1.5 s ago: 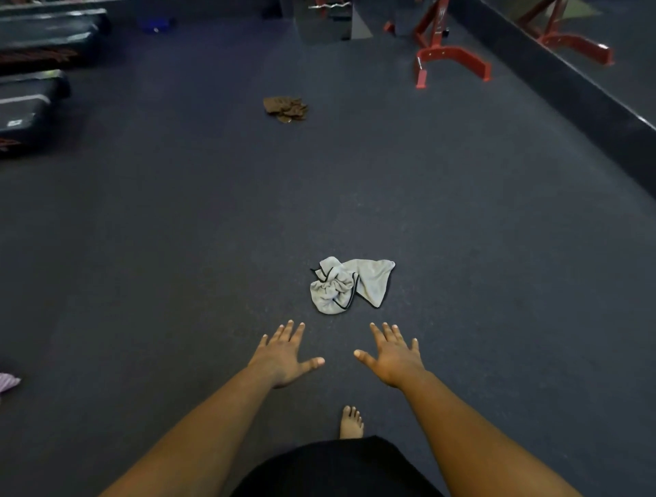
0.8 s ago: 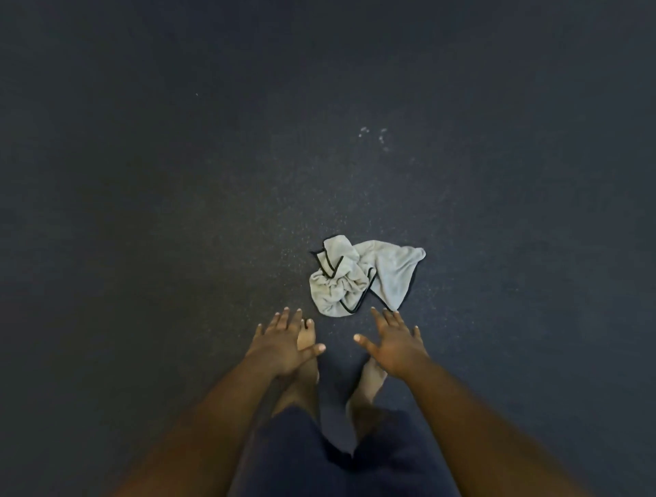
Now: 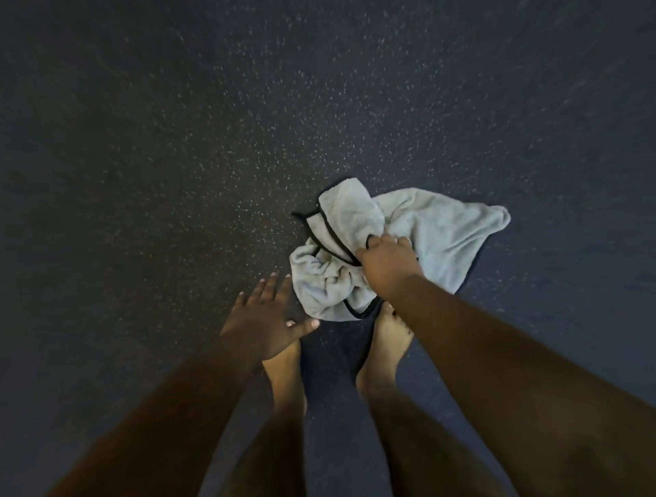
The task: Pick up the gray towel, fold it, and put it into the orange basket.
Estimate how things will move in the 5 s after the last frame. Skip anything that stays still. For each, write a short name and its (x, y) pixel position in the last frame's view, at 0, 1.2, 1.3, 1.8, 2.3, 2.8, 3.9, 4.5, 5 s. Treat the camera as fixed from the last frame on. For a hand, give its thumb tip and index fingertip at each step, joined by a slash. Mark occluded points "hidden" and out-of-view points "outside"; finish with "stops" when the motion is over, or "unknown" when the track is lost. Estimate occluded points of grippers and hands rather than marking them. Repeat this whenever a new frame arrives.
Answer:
gray towel with black trim: (383, 244) hidden hidden outside hidden outside outside outside outside

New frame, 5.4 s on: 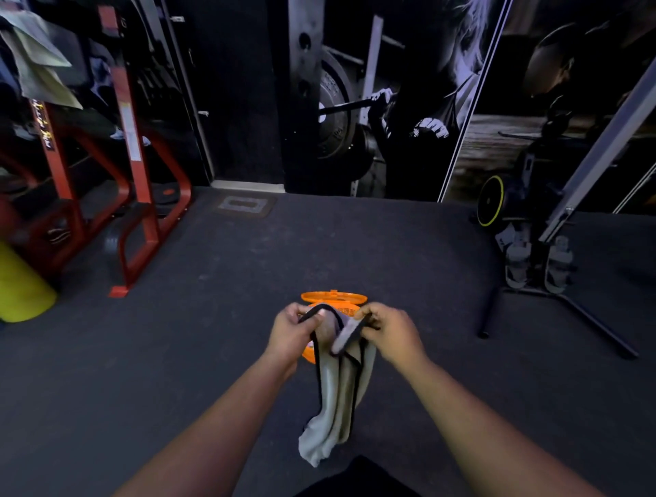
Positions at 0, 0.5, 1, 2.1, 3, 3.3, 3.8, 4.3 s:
gray towel with black trim: (336, 384) (327, 392) (333, 380) (365, 305) (361, 341) (362, 344) (343, 377) (338, 328)
left hand: (321, 314)/(318, 317) (345, 344)/(345, 322) (305, 305)/(310, 298) (301, 219)/(305, 224) (344, 319)/(343, 316) (358, 376)/(357, 367) (350, 332)/(355, 317) (306, 263)/(310, 263)
right hand: (361, 333)/(357, 320) (350, 323)/(364, 328) (358, 359)/(383, 354) (447, 236)/(459, 219) (381, 259)/(376, 259) (393, 243)/(385, 247) (374, 327)/(369, 338) (401, 302)/(391, 303)

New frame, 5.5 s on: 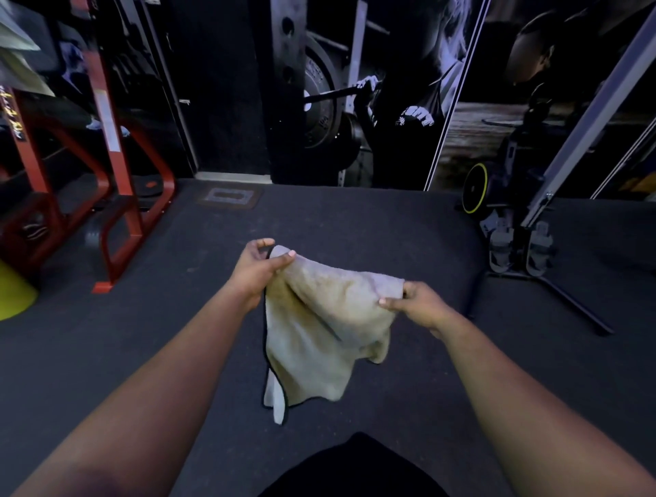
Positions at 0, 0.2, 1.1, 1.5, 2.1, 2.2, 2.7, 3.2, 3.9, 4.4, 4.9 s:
gray towel with black trim: (323, 323) (330, 333) (336, 310) (341, 309) (348, 284) (341, 268) (353, 290) (361, 310) (368, 298) (370, 273) (342, 280)
left hand: (293, 253)/(276, 248) (295, 287)/(286, 295) (281, 262)/(274, 250) (280, 267)/(283, 253) (281, 197)/(283, 199) (278, 180)/(272, 175) (311, 262)/(310, 256) (310, 252)/(307, 256) (320, 281)/(316, 253) (332, 205)/(318, 205) (301, 253)/(296, 260)
right hand: (379, 301)/(381, 296) (394, 278)/(393, 283) (396, 278)/(402, 259) (400, 270)/(405, 263) (402, 256)/(408, 244) (400, 254)/(399, 247) (426, 212)/(417, 217) (416, 256)/(413, 256) (424, 287)/(421, 267) (417, 273)/(416, 263) (374, 258)/(374, 262)

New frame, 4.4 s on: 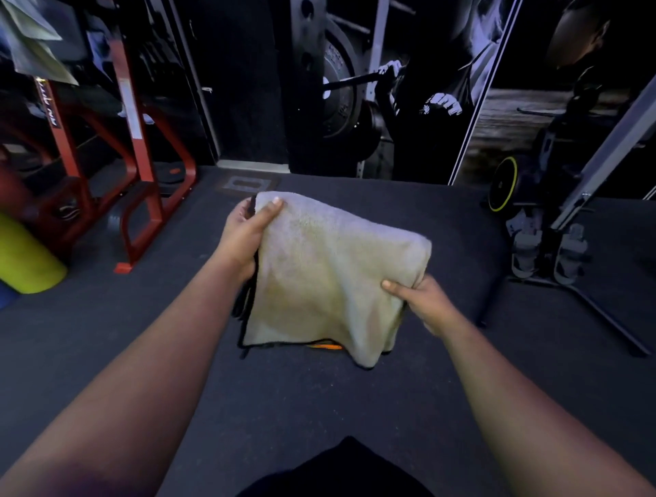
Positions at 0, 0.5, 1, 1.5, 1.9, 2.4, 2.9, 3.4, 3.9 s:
gray towel with black trim: (330, 279) (318, 281) (314, 266) (324, 270) (324, 299) (324, 305) (325, 313) (325, 316) (320, 285)
left hand: (282, 205)/(277, 203) (277, 250)/(274, 257) (286, 265)/(284, 266) (300, 271)/(296, 270) (303, 292)/(297, 294) (323, 309)/(319, 297) (323, 319)/(319, 307) (323, 322)/(320, 310) (314, 287)/(303, 285)
right hand: (384, 282)/(387, 271) (354, 259)/(355, 264) (345, 273)/(348, 271) (348, 272)/(352, 277) (347, 297)/(352, 300) (327, 308)/(334, 300) (327, 318)/(334, 308) (328, 320)/(335, 311) (325, 291)/(333, 289)

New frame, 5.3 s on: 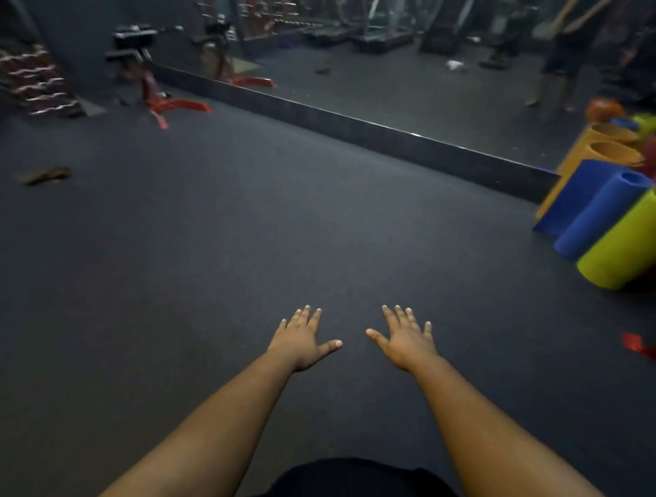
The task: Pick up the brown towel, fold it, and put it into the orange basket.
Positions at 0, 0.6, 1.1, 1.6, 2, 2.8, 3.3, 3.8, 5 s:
left hand: (335, 337)/(311, 303) (198, 258)/(168, 255) (149, 224)/(120, 227) (96, 188)/(71, 189) (78, 155)/(56, 155) (13, 114)/(2, 125) outside outside outside
right hand: (362, 324)/(381, 300) (220, 245)/(228, 227) (165, 211)/(170, 199) (114, 175)/(122, 167) (95, 145)/(101, 139) (43, 119)/(53, 116) (18, 106)/(28, 106) outside outside

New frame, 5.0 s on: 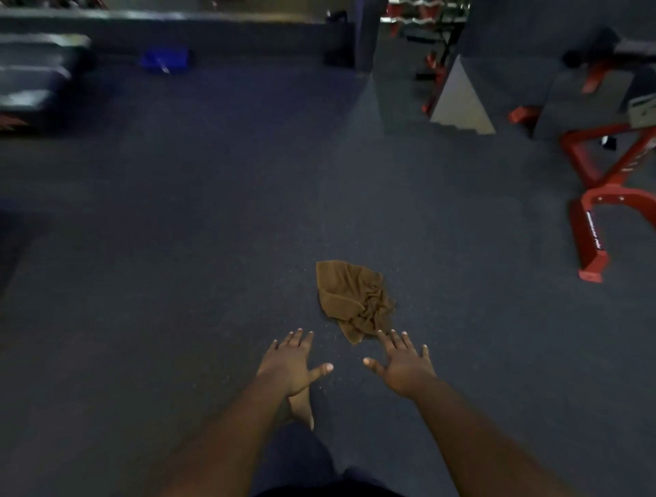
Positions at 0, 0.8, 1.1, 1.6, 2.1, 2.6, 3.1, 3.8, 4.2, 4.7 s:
brown towel: (354, 297) (352, 293) (352, 294) (371, 290) (402, 371) outside hidden hidden hidden hidden
left hand: (331, 357)/(308, 323) (322, 323)/(312, 312) (323, 321)/(313, 311) (360, 281)/(344, 273) (390, 340)/(414, 304) outside unknown
right hand: (363, 349)/(381, 323) (350, 312)/(359, 302) (352, 311)/(354, 312) (383, 296)/(384, 301) (455, 382)/(455, 397) outside unknown

